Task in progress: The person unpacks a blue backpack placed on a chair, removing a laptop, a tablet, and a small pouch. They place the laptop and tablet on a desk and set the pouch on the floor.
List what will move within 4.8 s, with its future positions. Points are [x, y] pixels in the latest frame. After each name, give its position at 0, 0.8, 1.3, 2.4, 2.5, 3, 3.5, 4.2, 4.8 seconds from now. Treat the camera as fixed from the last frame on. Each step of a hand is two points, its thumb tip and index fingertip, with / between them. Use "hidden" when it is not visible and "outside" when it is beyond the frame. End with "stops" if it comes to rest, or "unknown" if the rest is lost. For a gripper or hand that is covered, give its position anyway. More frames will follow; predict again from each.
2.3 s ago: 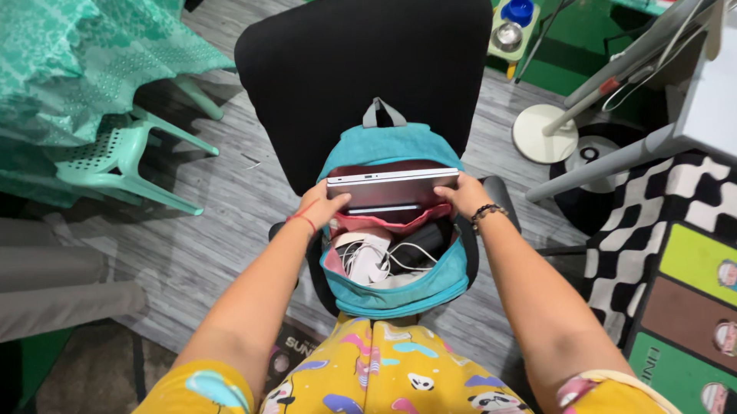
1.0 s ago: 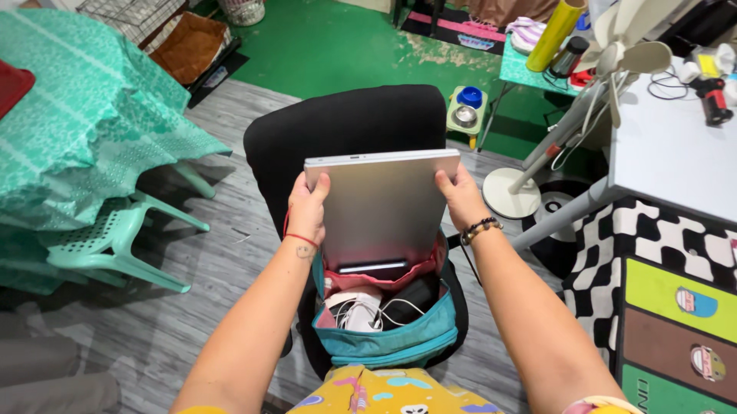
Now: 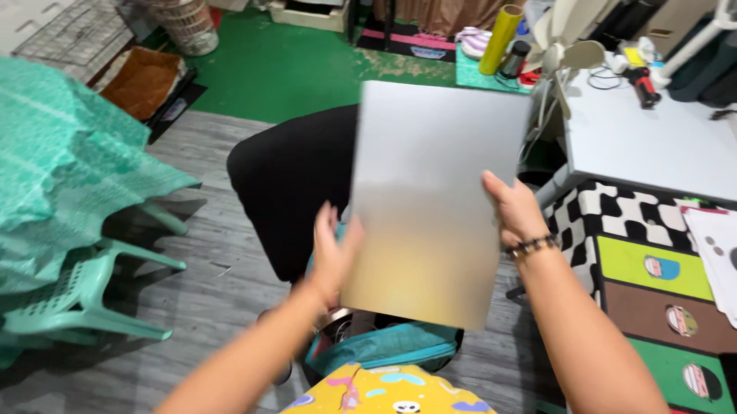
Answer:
silver laptop: [435, 205] [560, 290] [597, 390] outside outside outside outside outside outside
blue backpack: [386, 339] [372, 286] [402, 324] hidden hidden hidden hidden hidden hidden
left hand: [358, 223]/[326, 204] [363, 251]/[352, 240] [571, 325]/[544, 318] outside outside outside outside outside outside
right hand: [486, 175]/[476, 169] [664, 335]/[630, 315] outside outside outside outside outside outside outside

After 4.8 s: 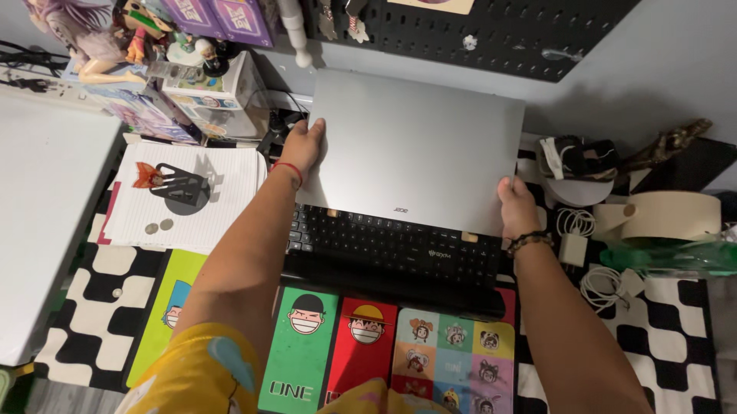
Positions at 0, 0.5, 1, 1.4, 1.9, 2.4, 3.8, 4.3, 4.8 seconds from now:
silver laptop: [412, 152] [415, 153] [413, 141] [370, 130] stops
left hand: [319, 120]/[312, 122] [322, 141]/[311, 140] [333, 158]/[299, 144] [370, 180]/[359, 136] [366, 111]/[359, 72] [270, 177]/[271, 158] outside outside outside
right hand: [503, 179]/[499, 175] [507, 175]/[503, 169] [488, 178]/[512, 158] [374, 170]/[396, 131] [419, 109]/[443, 74] [481, 181]/[499, 155] outside outside outside

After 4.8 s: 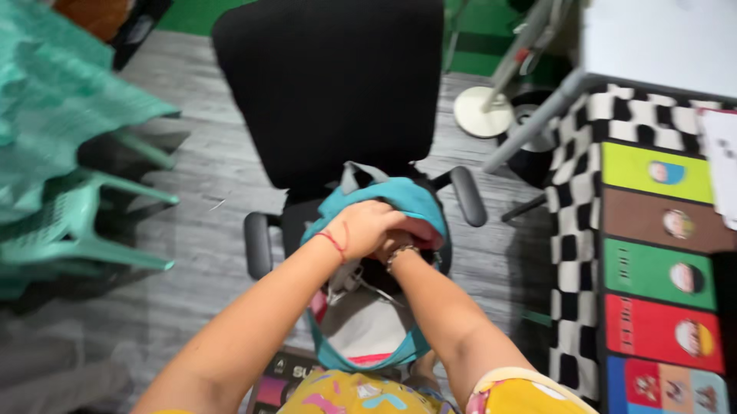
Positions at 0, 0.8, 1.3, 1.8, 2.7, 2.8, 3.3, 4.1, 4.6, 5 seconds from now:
blue backpack: [374, 276] [370, 246] [386, 267] [386, 267] [386, 267] [386, 267] hidden hidden hidden hidden
tablet in navy cover: [384, 230] [380, 212] [440, 182] [539, 225] outside outside outside outside outside outside
left hand: [394, 239]/[412, 232] [368, 183]/[369, 191] [386, 190]/[400, 176] [489, 215]/[499, 195] [706, 318]/[705, 300] [715, 307]/[725, 291] [727, 252]/[725, 265] outside outside outside
right hand: [360, 230]/[358, 217] [413, 215]/[415, 210] [513, 153]/[512, 148] [555, 250]/[537, 230] outside outside outside outside outside outside

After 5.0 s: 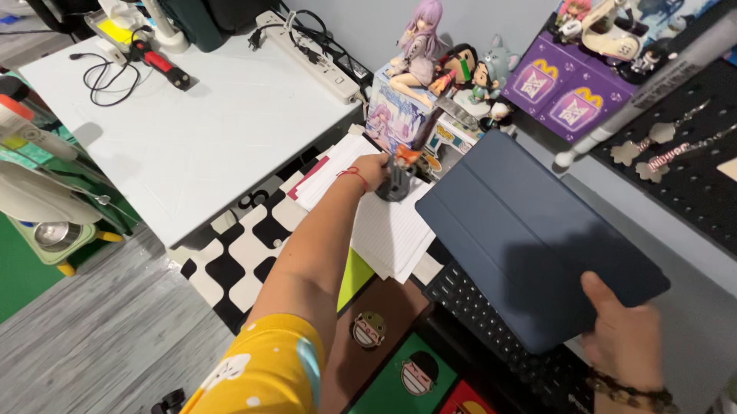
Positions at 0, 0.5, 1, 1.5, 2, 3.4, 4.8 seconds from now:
tablet in navy cover: [539, 239] [443, 169] [393, 156] [398, 164] [364, 148] stops
small black tablet stand: [396, 181] [374, 184] hidden hidden hidden hidden hidden
left hand: [389, 170]/[387, 166] [350, 167]/[355, 162] [343, 179]/[366, 181] [355, 185]/[370, 189] [308, 219]/[311, 214] outside outside
right hand: [588, 276]/[599, 265] [483, 210]/[490, 211] [425, 179]/[432, 172] [433, 190]/[435, 179] [452, 249]/[462, 238] outside outside

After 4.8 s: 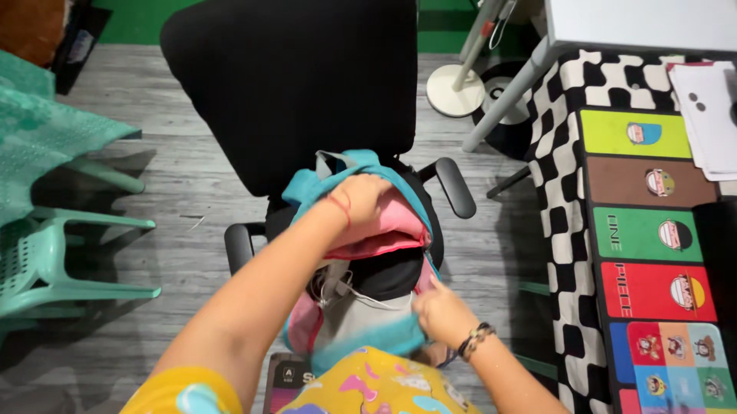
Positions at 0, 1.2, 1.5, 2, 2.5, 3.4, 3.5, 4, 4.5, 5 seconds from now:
blue backpack: [363, 265] [378, 267] [374, 263] [383, 273] [380, 292] [439, 285] [442, 268] [461, 215] stops
black oval pouch: [386, 274] [418, 263] [429, 259] [411, 274] [444, 271] [453, 264] [447, 263] [414, 250] [426, 224] [450, 238]
black office chair: [311, 121] [311, 121] [311, 121] [311, 121] [311, 121] [311, 121] [311, 121] [311, 121] [287, 138] [257, 200]
left hand: [386, 209]/[393, 188] [429, 293]/[426, 260] [399, 267]/[405, 257] [391, 276]/[407, 243] [438, 244]/[451, 218] [441, 251]/[437, 218] [433, 255]/[431, 218] [386, 227]/[378, 206] [316, 293]/[317, 280] [388, 316]/[384, 309]
right hand: [423, 313]/[424, 316] [422, 319]/[420, 323] [419, 316]/[417, 321] [461, 306]/[452, 304] [472, 307]/[477, 292] [484, 315]/[482, 314] [481, 281]/[482, 276] [441, 253]/[442, 219] [456, 224]/[459, 209] [482, 246]/[483, 234]

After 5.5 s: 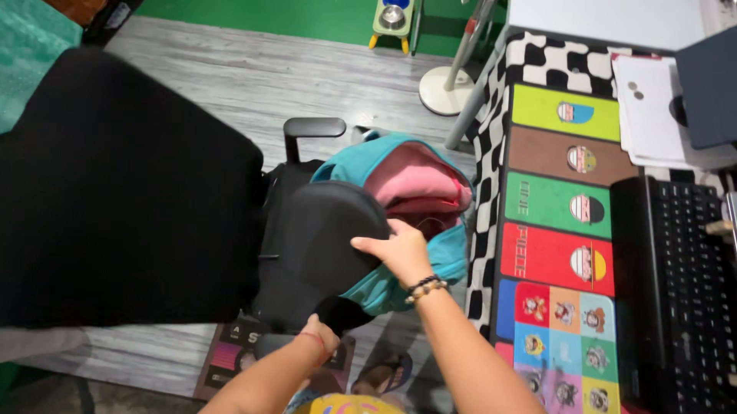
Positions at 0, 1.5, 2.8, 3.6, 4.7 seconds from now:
blue backpack: [394, 219] [281, 226] [384, 311] stops
black oval pouch: [330, 239] [292, 237] [351, 298] outside outside
black office chair: [161, 219] [104, 313] [243, 272] [301, 358] [301, 358]
left hand: [326, 354]/[331, 343] [205, 205]/[196, 209] [225, 160]/[164, 130] outside/[510, 393] outside
right hand: [358, 241]/[369, 227] [334, 252]/[342, 231] [382, 319]/[394, 301] outside outside

